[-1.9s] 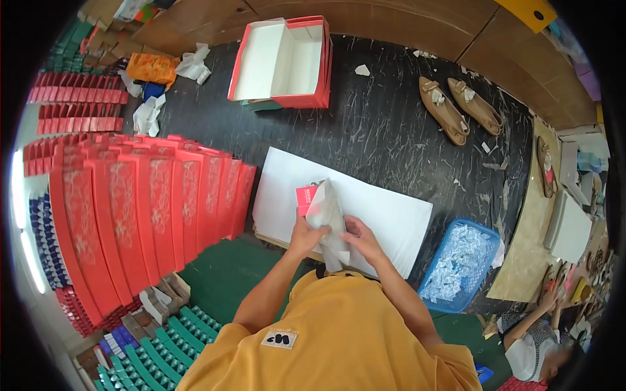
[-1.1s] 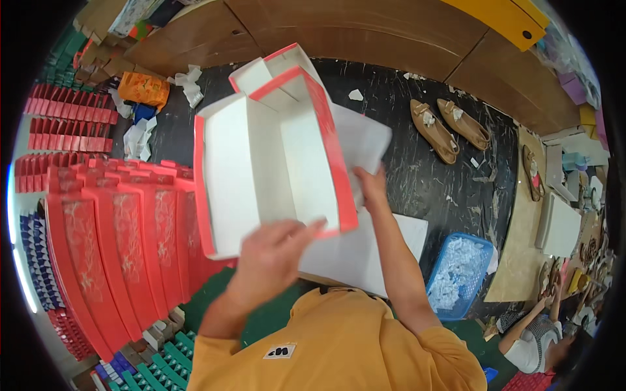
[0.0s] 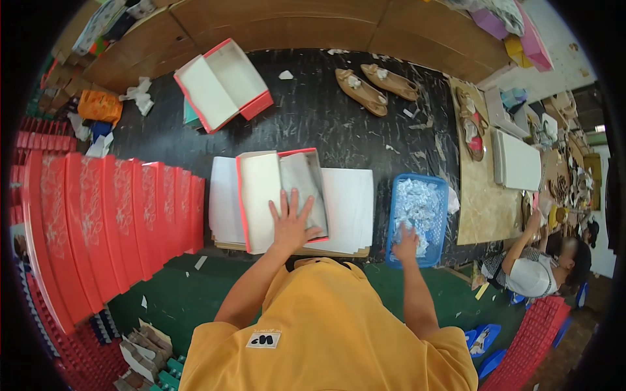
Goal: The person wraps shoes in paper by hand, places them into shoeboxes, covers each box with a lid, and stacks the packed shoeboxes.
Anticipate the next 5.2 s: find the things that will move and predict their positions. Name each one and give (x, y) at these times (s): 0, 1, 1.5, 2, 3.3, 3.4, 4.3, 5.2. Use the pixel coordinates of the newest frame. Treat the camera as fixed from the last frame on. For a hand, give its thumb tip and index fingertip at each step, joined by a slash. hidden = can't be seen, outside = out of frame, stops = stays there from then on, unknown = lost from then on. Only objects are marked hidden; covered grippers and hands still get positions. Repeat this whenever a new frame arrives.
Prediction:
red shoebox with hinged lid: (282, 198) (304, 190) (292, 196) hidden hidden hidden hidden hidden
tan flat shoe: (361, 92) (361, 92) (350, 99) (326, 134) (292, 202) (291, 202) hidden hidden
tan flat shoe: (473, 135) (473, 135) (473, 135) (473, 135) (473, 135) (473, 135) (447, 148) (265, 197)
white wrapping paper sheet: hidden hidden hidden (284, 204) (284, 204) (293, 202) (301, 198) (261, 206)
left hand: (319, 229)/(312, 198) (328, 223)/(311, 186) (308, 225)/(278, 201) unknown
right hand: (402, 242)/(404, 227) (326, 183)/(327, 182) (364, 103)/(373, 96) (333, 138)/(327, 134) (297, 218)/(304, 206) (314, 214)/(319, 201) (451, 156)/(452, 146) (283, 223)/(288, 199)

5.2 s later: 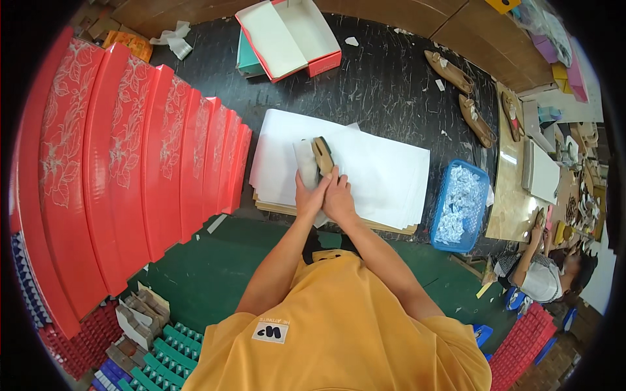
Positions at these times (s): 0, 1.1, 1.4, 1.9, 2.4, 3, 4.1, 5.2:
red shoebox with hinged lid: (289, 36) (289, 36) (289, 36) (287, 20) (365, 120) (372, 157) (370, 157) hidden
tan flat shoe: (475, 120) (475, 120) (475, 120) (475, 120) (475, 120) (475, 120) (475, 120) (423, 126)
white wrapping paper sheet: (315, 168) (319, 166) (369, 128) (421, 148) (490, 172) (391, 163) hidden hidden
left hand: (328, 177)/(301, 167) (326, 181)/(286, 164) (314, 81)/(289, 63) (251, 35)/(243, 42) (333, 142)/(319, 125) (357, 165)/(341, 134) (389, 195)/(387, 155) unknown
right hand: (334, 189)/(343, 165) (346, 183)/(345, 172) (380, 153)/(371, 149) (425, 170)/(419, 163) (461, 185)/(496, 191) (446, 195)/(455, 186) (396, 153)/(388, 151) (433, 134)/(430, 126)

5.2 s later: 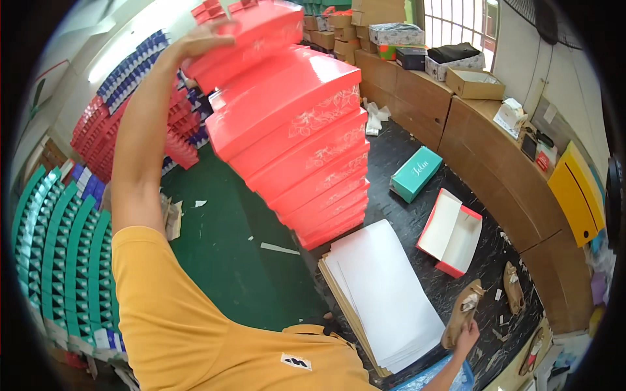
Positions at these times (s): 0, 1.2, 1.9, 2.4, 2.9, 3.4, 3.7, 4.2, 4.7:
red shoebox with hinged lid: (450, 232) (450, 232) (450, 232) (450, 232) (450, 232) (450, 232) (450, 234) (396, 290) (393, 284)
tan flat shoe: (463, 313) (437, 282) (404, 282) hidden hidden hidden hidden hidden hidden
tan flat shoe: hidden hidden (461, 369) (386, 275) (386, 267) hidden hidden hidden hidden
white wrapping paper sheet: (384, 293) (415, 301) (391, 309) (381, 286) (373, 282) (416, 314) (469, 354) (415, 296) (405, 295)
left hand: (230, 37)/(228, 17) (404, 302)/(412, 297) (387, 307)/(381, 290) (379, 287)/(372, 275) (380, 285)/(363, 263) (423, 295)/(420, 274) (439, 268)/(447, 264) (368, 329)/(374, 327) (383, 325)/(401, 310)
right hand: (464, 325)/(467, 319) (511, 367)/(511, 368) (459, 376)/(462, 371) (376, 295)/(400, 294) (367, 298)/(375, 295) (417, 327)/(410, 319) (464, 349)/(474, 362) (396, 308)/(421, 298) outside/(417, 388)

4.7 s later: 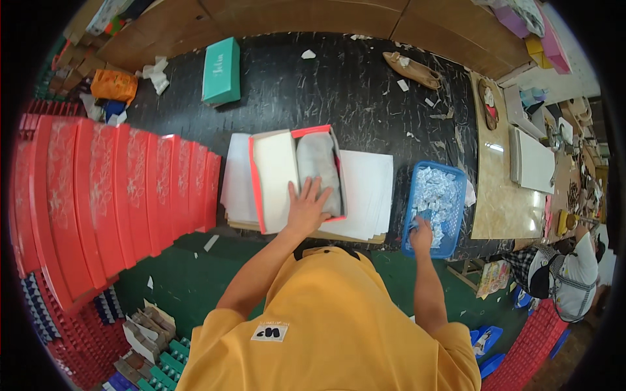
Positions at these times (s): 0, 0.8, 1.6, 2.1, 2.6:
red shoebox with hinged lid: (296, 177) (295, 170) (317, 171) stops
tan flat shoe: (412, 70) (412, 70) (412, 70) (412, 70) (396, 84)
left hand: (330, 214)/(328, 187) (261, 179)/(254, 160) (337, 205)/(327, 168) (337, 204)/(327, 175) (336, 207)/(308, 175)
right hand: (421, 230)/(424, 217) (421, 186)/(419, 181) (338, 158)/(342, 150) (340, 157)/(346, 148) (411, 96)/(410, 92)

